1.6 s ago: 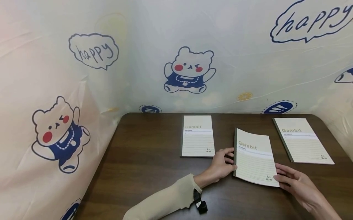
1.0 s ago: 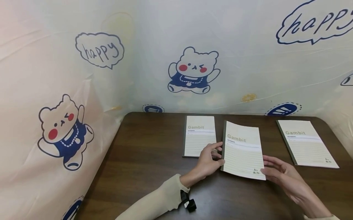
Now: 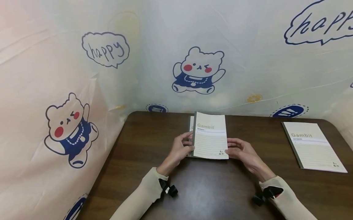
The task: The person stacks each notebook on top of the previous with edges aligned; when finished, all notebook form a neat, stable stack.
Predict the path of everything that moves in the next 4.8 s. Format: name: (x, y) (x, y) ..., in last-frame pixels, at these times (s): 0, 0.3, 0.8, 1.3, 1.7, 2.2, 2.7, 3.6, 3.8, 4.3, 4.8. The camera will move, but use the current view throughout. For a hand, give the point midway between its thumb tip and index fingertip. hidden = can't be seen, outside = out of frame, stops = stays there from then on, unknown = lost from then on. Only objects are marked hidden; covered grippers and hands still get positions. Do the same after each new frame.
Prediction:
left hand: (189, 140) (185, 139) (184, 140) (183, 141) (183, 141) (183, 141) (185, 139) (230, 156) (242, 161) (271, 171) (295, 173)
right hand: (221, 145) (216, 144) (215, 144) (214, 146) (214, 146) (214, 146) (220, 146) (264, 159) (273, 161) (296, 166) (317, 168)

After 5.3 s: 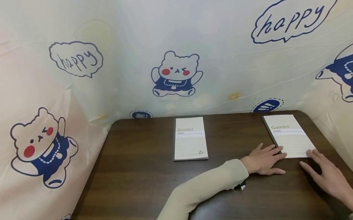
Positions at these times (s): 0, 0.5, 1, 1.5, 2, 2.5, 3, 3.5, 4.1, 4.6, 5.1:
cream Gambit notebook: (288, 136) (287, 137) (275, 137) (257, 137) (247, 139) (241, 143) (238, 145) (239, 145) (240, 145) (243, 149) (245, 152)
left hand: (284, 164) (280, 165) (271, 169) (254, 172) (242, 174) (234, 178) (231, 178) (228, 155) (220, 146) (218, 148) (223, 155)
right hand: (302, 156) (296, 160) (283, 161) (265, 161) (252, 166) (244, 172) (241, 174) (251, 156) (259, 151) (255, 155) (256, 155)

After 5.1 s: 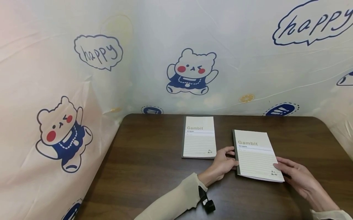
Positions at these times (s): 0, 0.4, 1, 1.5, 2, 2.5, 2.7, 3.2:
cream Gambit notebook: (257, 155) (259, 152) (247, 147) (230, 142) (214, 139) (204, 136) (202, 135) hidden
left hand: (233, 156) (233, 154) (222, 149) (206, 145) (192, 142) (183, 139) (181, 138) unknown
right hand: (267, 159) (270, 160) (259, 155) (242, 148) (225, 144) (214, 141) (212, 140) unknown

